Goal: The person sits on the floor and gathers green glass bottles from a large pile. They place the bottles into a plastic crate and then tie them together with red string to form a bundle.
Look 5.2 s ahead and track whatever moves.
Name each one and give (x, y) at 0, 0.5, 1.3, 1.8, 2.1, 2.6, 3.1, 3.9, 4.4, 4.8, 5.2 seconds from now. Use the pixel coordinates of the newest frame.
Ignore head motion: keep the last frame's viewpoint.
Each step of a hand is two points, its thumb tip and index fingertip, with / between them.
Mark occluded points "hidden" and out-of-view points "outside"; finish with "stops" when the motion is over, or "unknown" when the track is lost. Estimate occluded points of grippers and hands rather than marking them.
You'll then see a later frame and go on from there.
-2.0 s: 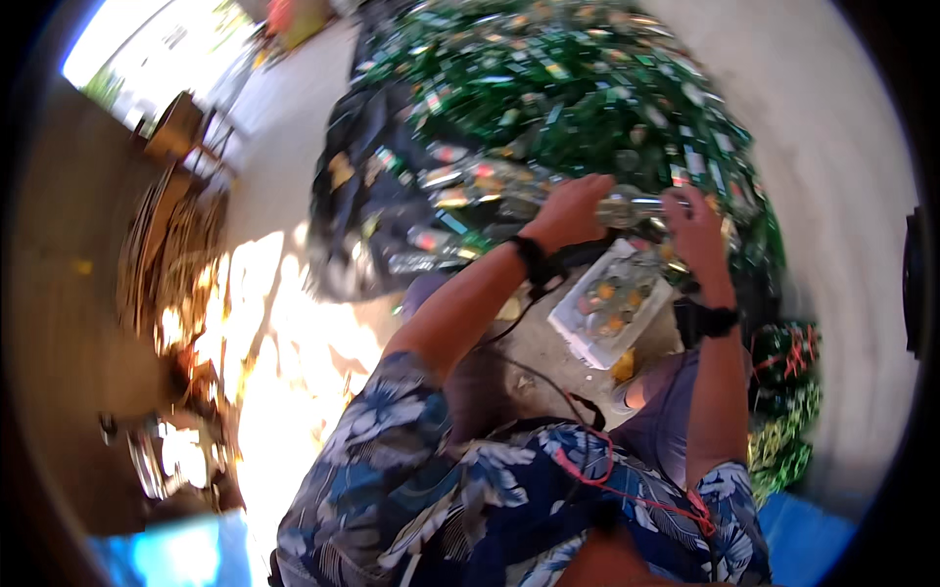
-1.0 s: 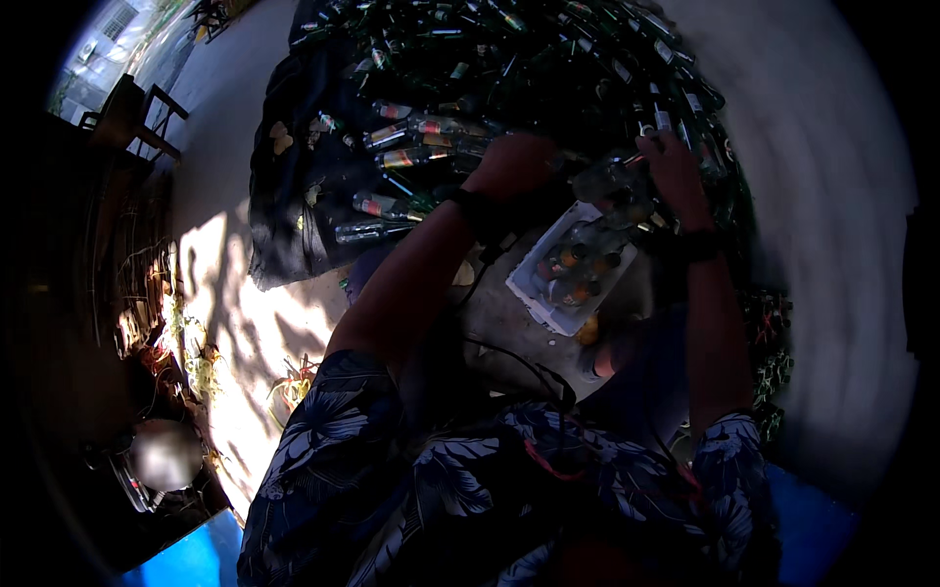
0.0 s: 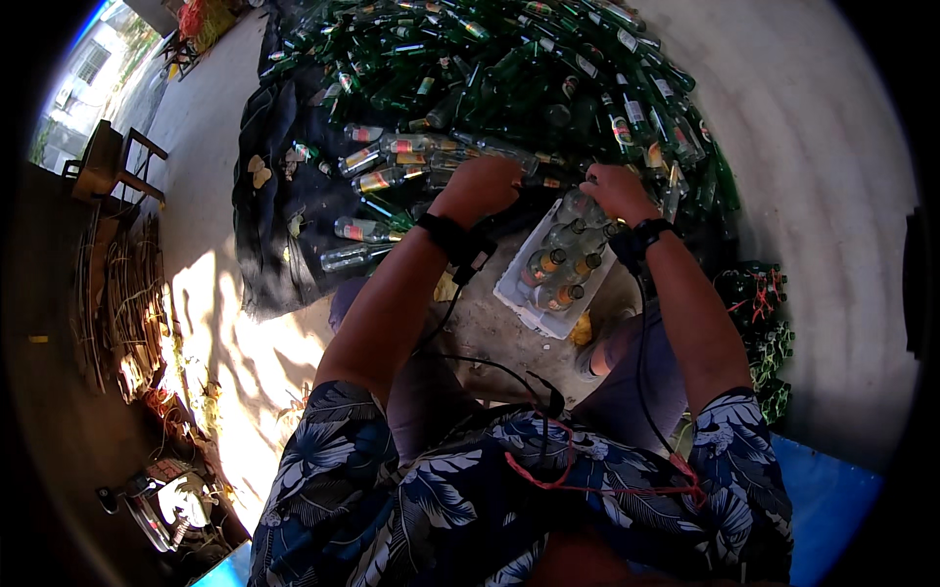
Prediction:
clear bottle with red and gold label: (363, 229) (363, 229) (363, 229) (363, 229) (363, 229) (363, 229) (363, 229) (363, 229) (348, 228) (354, 170) (437, 137)
yellow-green leaf: hidden hidden hidden hidden hidden hidden hidden hidden hidden (360, 160) (415, 87)
left hand: (510, 191)/(510, 183) (482, 180)/(476, 172) (445, 169)/(435, 167) (372, 153)/(371, 153) (356, 197)/(351, 203) (416, 242)/(417, 241) (428, 235)/(427, 235) (409, 234)/(408, 235) (385, 219)/(384, 219) (356, 175)/(349, 174) (421, 112)/(405, 93)
right hand: (584, 188)/(593, 181) (585, 201)/(597, 198) (594, 186)/(604, 179) (607, 190)/(616, 185) (609, 186)/(619, 182) (606, 186)/(615, 181) (620, 193)/(626, 180) (624, 195)/(629, 183) (625, 200)/(631, 188) (627, 195)/(632, 184) (609, 211)/(613, 193)

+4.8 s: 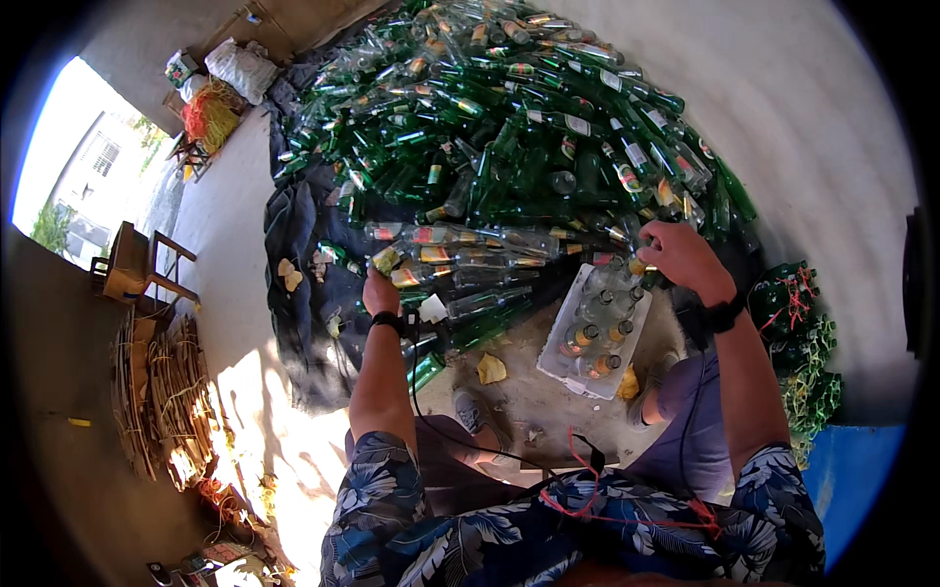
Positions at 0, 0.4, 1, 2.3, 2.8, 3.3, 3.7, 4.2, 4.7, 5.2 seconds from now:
clear bottle with red and gold label: (382, 273) (458, 269) (682, 409) (668, 365) (635, 367) (627, 370) (627, 369) (631, 374) (623, 364) (625, 362)
yellow-green leaf: (386, 260) (422, 197) (589, 251) hidden hidden hidden hidden hidden hidden hidden
left hand: (385, 275)/(378, 275) (433, 221)/(414, 204) (604, 292)/(612, 281) (476, 290)/(471, 287) (473, 307)/(470, 295) (477, 311)/(473, 296) (479, 312)/(476, 299) (484, 310)/(480, 297) (442, 300)/(439, 291) (418, 322)/(414, 314)
right hand: (644, 256)/(646, 242) (628, 280)/(629, 260) (592, 361)/(599, 293) (648, 323)/(654, 315) (621, 338)/(631, 328) (617, 345)/(622, 335) (615, 346)/(620, 337) (613, 362)/(622, 345) (613, 366)/(620, 345) (605, 406)/(612, 402)

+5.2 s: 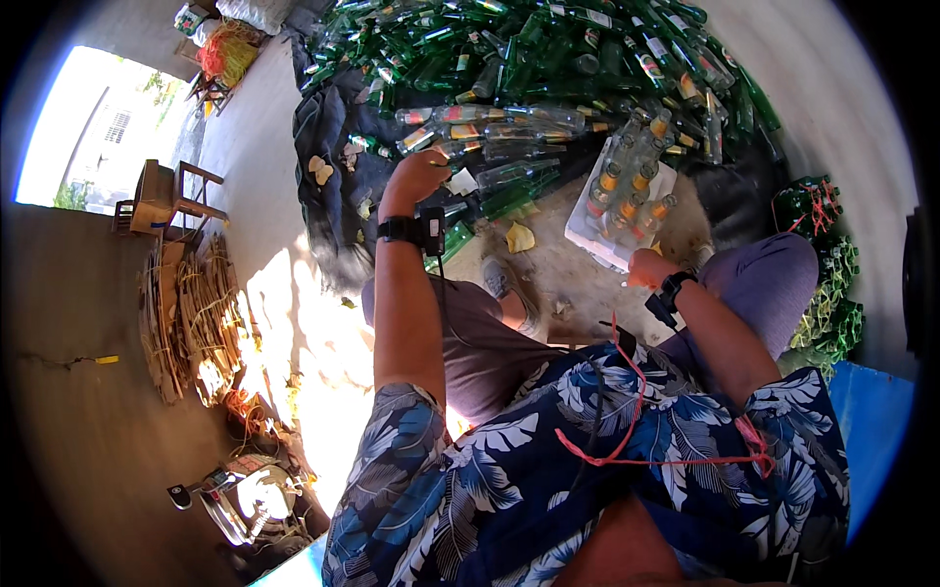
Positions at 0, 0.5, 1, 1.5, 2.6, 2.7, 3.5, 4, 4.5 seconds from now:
clear glass bottle: hidden (436, 214) (436, 214) (435, 222) (411, 73) (405, 62) (497, 65) (596, 72) (665, 112)
left hand: (447, 170)/(444, 165) (429, 112)/(429, 111) (385, 180)/(384, 178) (425, 228)/(428, 212) (410, 118)/(392, 81) (412, 104)/(392, 68) (507, 105)/(471, 54) (590, 114)/(579, 56) (635, 128)/(650, 77)
right hand: (632, 281)/(639, 278) (609, 260)/(608, 251) (615, 284)/(619, 279) (626, 314)/(633, 302) (604, 281)/(605, 277) (604, 279)/(605, 275) (604, 264)/(607, 259) (699, 122)/(689, 112) (697, 106)/(688, 103)

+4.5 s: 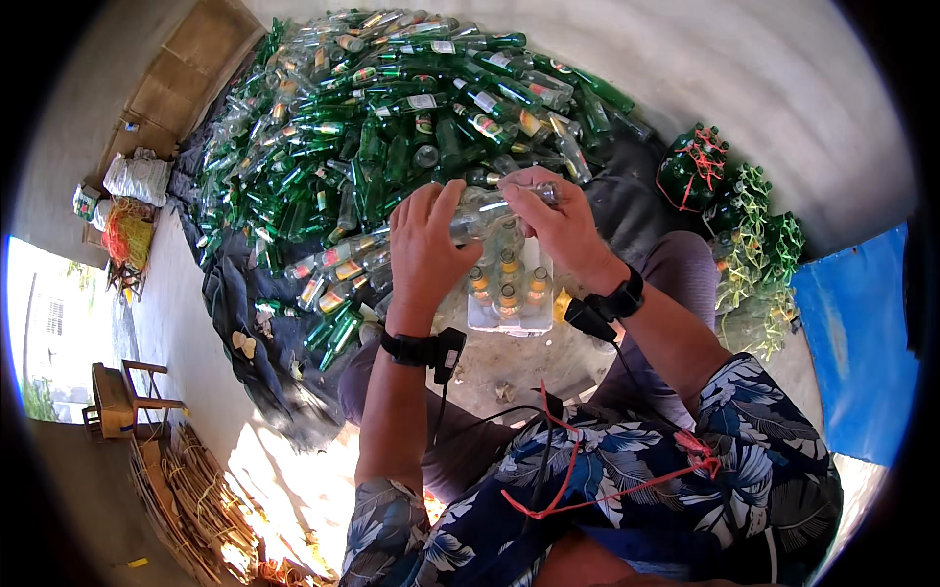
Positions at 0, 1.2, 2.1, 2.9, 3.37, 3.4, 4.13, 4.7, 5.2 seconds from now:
clear glass bottle: (488, 211) (560, 215) (538, 248) stops
left hand: (469, 238)/(459, 183) (432, 247)/(425, 232) (426, 257)/(416, 240) (433, 270)/(424, 251) (436, 272)/(427, 252) (436, 272)/(427, 252) (439, 278)/(432, 257) (433, 261)/(428, 242) (434, 246)/(429, 231)
right hand: (511, 193)/(504, 191) (556, 183)/(568, 184) (529, 232)/(541, 230) (547, 250)/(543, 238) (554, 234)/(551, 225) (554, 233)/(551, 224) (566, 173)/(577, 175) (573, 156)/(585, 151) (563, 158)/(578, 146)

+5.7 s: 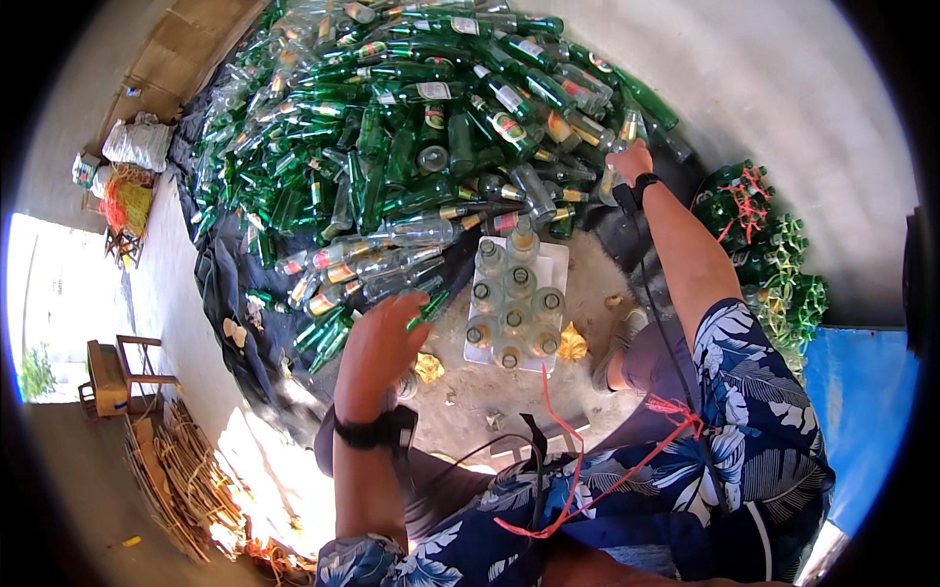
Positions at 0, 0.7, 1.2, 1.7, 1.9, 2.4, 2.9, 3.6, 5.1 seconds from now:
clear bottle with gold neck label: (623, 154) (571, 245) (556, 250) (549, 263) (554, 256) stops
left hand: (427, 326)/(421, 301) (421, 326)/(413, 304) (420, 318)/(414, 294) (415, 320)/(407, 297) (415, 317)/(410, 296) (423, 312)/(414, 291) (355, 305)/(366, 291) (382, 521)/(385, 521) (388, 524)/(390, 524)
right hand: (611, 158)/(631, 148) (559, 242)/(574, 210) (546, 257)/(552, 226) (547, 256)/(550, 237) (563, 252)/(560, 235) (614, 201)/(610, 183) (608, 223)/(599, 204) (605, 203)/(598, 185) (618, 197)/(609, 188)

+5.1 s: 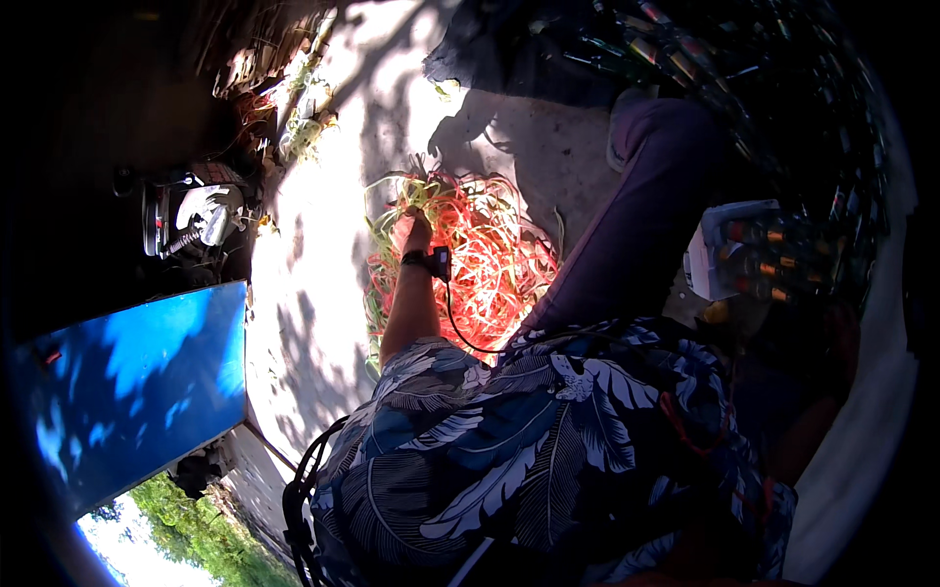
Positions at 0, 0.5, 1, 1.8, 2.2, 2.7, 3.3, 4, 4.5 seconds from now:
red plastic string: (429, 220) outside (860, 143) (868, 219) (862, 231) (832, 203) (821, 189) (743, 110) (723, 133)
left hand: (422, 210)/(418, 211) outside (851, 104)/(842, 98) (824, 150)/(818, 151) (831, 149)/(822, 150) (839, 191)/(837, 193) (744, 158)/(757, 144) outside (362, 248)/(357, 251)
right hand: (838, 309)/(836, 300) (846, 294)/(845, 279) (875, 245)/(877, 224) (901, 323)/(899, 317) (900, 331)/(899, 321) (860, 225)/(847, 228) (872, 237)/(862, 236) (881, 253)/(872, 250) (907, 318)/(908, 311)

